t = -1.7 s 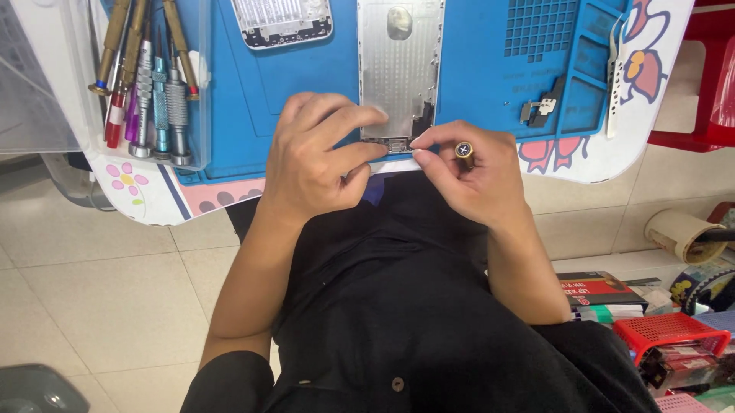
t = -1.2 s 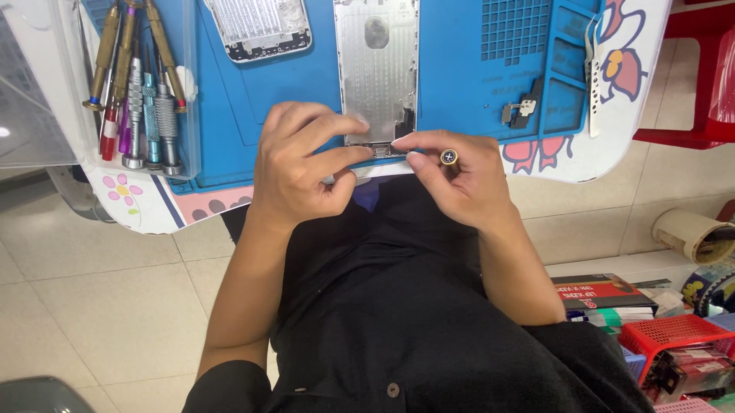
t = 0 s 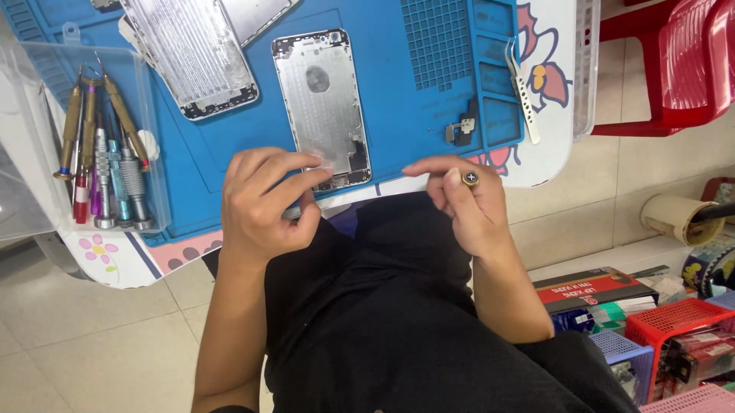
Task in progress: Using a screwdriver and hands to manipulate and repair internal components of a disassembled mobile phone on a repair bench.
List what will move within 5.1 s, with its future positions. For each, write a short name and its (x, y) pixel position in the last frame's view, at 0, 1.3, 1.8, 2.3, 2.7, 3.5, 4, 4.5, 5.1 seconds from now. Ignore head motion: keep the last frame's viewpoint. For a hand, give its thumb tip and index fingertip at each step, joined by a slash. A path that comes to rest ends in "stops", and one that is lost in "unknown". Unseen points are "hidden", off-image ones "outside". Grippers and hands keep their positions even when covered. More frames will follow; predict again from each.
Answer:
gold precision screwdriver: (470, 181) (465, 183) (502, 185) (480, 164) (473, 162) (424, 177) (400, 147) (393, 155) (389, 157)
left hand: (302, 191)/(322, 175) (305, 190)/(320, 178) (305, 189)/(322, 176) (319, 192)/(322, 174) (317, 188)/(321, 175) (321, 189)/(313, 170) (326, 194)/(310, 177) (334, 188)/(322, 178) (334, 189)/(321, 184)
right hand: (450, 169)/(415, 169) (443, 168)/(444, 139) (546, 194)/(494, 163) (497, 166)/(471, 147) (483, 162)/(463, 143) (398, 175)/(398, 164) (375, 154)/(373, 153) (367, 165)/(363, 165) (364, 167)/(359, 165)

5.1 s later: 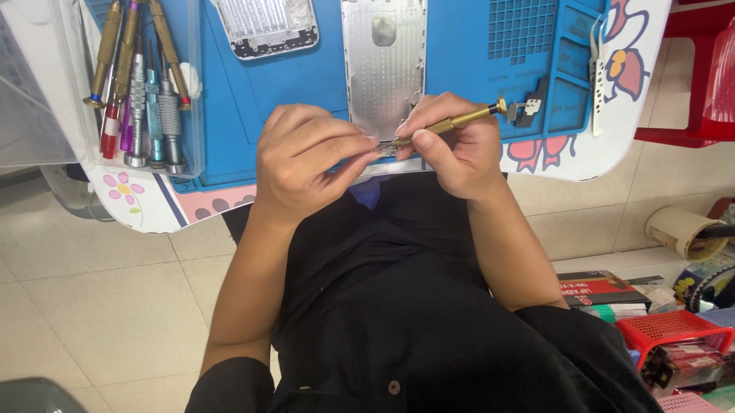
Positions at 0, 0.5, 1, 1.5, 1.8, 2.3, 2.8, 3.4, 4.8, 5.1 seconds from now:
gold precision screwdriver: (446, 125) (447, 129) (445, 129) (443, 130) (461, 123) (442, 149) (432, 149) (429, 153) (419, 168) (414, 169)
left hand: (379, 152)/(369, 144) (377, 153)/(364, 150) (374, 152)/(362, 153) (376, 155)/(363, 152) (357, 163)/(360, 140) (370, 171)/(365, 158) (370, 167)/(361, 162) stops
right hand: (417, 132)/(411, 130) (415, 137)/(410, 134) (413, 137)/(408, 133) (410, 138)/(407, 134) (429, 124)/(422, 124) (394, 145)/(399, 149) (389, 141)/(396, 147) (384, 143)/(394, 148) (368, 167)/(388, 161) (361, 172)/(382, 160)

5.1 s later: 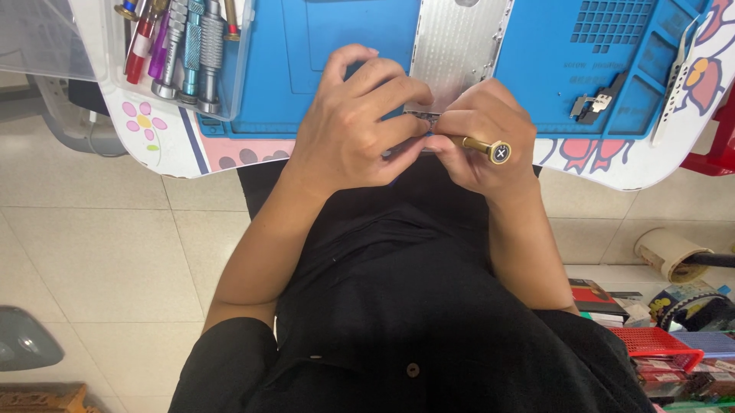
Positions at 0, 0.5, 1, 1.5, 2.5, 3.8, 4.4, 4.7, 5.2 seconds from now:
gold precision screwdriver: (474, 145) (476, 145) (469, 140) (450, 141) (465, 149) (546, 118) (536, 117) (531, 116) (556, 119)
left hand: (426, 140)/(417, 132) (424, 141)/(413, 133) (426, 142)/(419, 132) (422, 142)/(414, 133) (425, 141)/(420, 128) (428, 138)/(429, 130) (430, 126)/(423, 122) (434, 127)/(421, 120) (405, 76)/(393, 69)
right hand: (414, 140)/(440, 130) (422, 141)/(514, 120) (459, 132)/(486, 133) (453, 152)/(474, 151) (446, 147)/(446, 105) (523, 121)/(522, 106) (513, 117)/(511, 108) (508, 115)/(507, 106) (541, 119)/(535, 105)

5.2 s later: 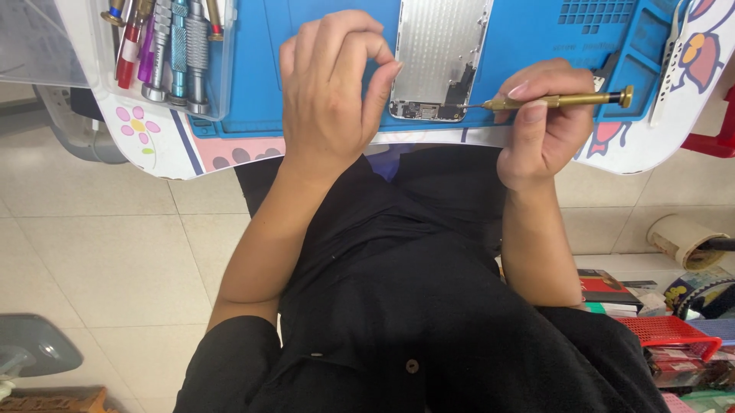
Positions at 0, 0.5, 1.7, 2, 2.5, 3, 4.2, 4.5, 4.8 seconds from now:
gold precision screwdriver: (549, 101) (592, 88) (577, 89) (576, 89) (573, 88) (570, 88) (602, 114) (630, 119) (638, 138)
left hand: (395, 65)/(382, 59) (368, 56)/(369, 47) (397, 124)/(407, 109) (382, 124)/(404, 111) (380, 127)/(405, 111) (381, 126)/(405, 113) (396, 109)/(425, 82) stops
right hand: (533, 101)/(527, 89) (582, 91)/(570, 81) (568, 89)/(555, 81) (563, 88)/(553, 80) (560, 89)/(549, 78) (558, 89)/(547, 81) (549, 90)/(558, 99) (591, 116)/(585, 102) (666, 175)/(621, 103)

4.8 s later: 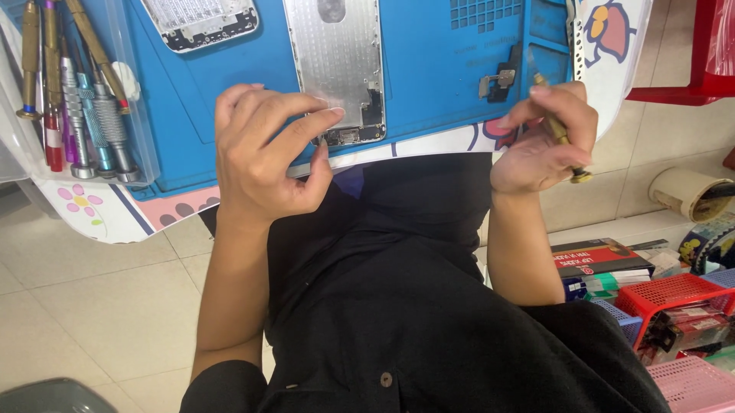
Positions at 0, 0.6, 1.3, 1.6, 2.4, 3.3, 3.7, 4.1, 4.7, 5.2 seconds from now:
gold precision screwdriver: (557, 128) (527, 136) (520, 130) (514, 117) (414, 117) (414, 116) (415, 119) (413, 124) stops
left hand: (319, 145)/(333, 119) (320, 144)/(334, 119) (320, 146)/(334, 120) (339, 156)/(331, 123) (334, 151)/(321, 129) (331, 145)/(324, 144) (331, 144)/(317, 148) stops
right hand: (587, 163)/(537, 95) (539, 146)/(491, 116) (525, 133)/(486, 112) (556, 123)/(505, 97) (403, 117)/(397, 110) (396, 119)/(391, 115) (402, 120)/(395, 116) (396, 129)/(389, 122) stops

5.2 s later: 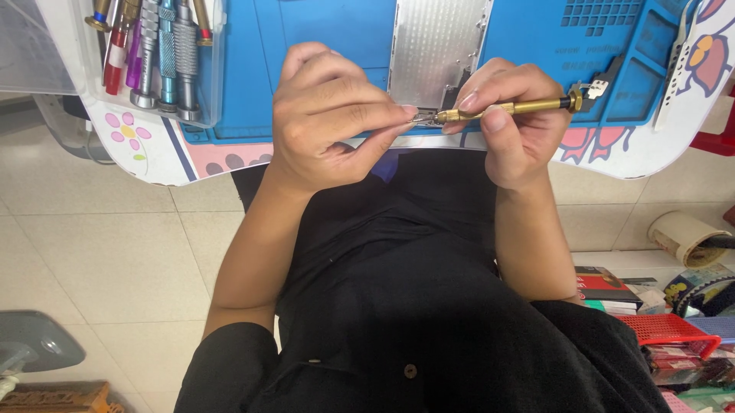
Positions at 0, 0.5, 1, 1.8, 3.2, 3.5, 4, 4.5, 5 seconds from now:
gold precision screwdriver: (505, 109) (503, 109) (517, 105) (481, 117) (462, 139) (420, 130) (423, 146) stops
left hand: (410, 117)/(405, 116) (411, 118)/(404, 116) (371, 123)/(390, 110) (394, 130)/(392, 125) (395, 135)/(388, 130) (395, 136)/(386, 133) (393, 134)/(382, 134) (391, 133)/(385, 131) (394, 133)/(387, 131)
right hand: (489, 110)/(475, 104) (487, 110)/(473, 104) (502, 100)/(477, 104) (430, 113)/(435, 116) (417, 146)/(483, 110) (426, 137)/(438, 130) (416, 151)/(422, 142) (414, 145)/(415, 123) (410, 142)/(409, 135)

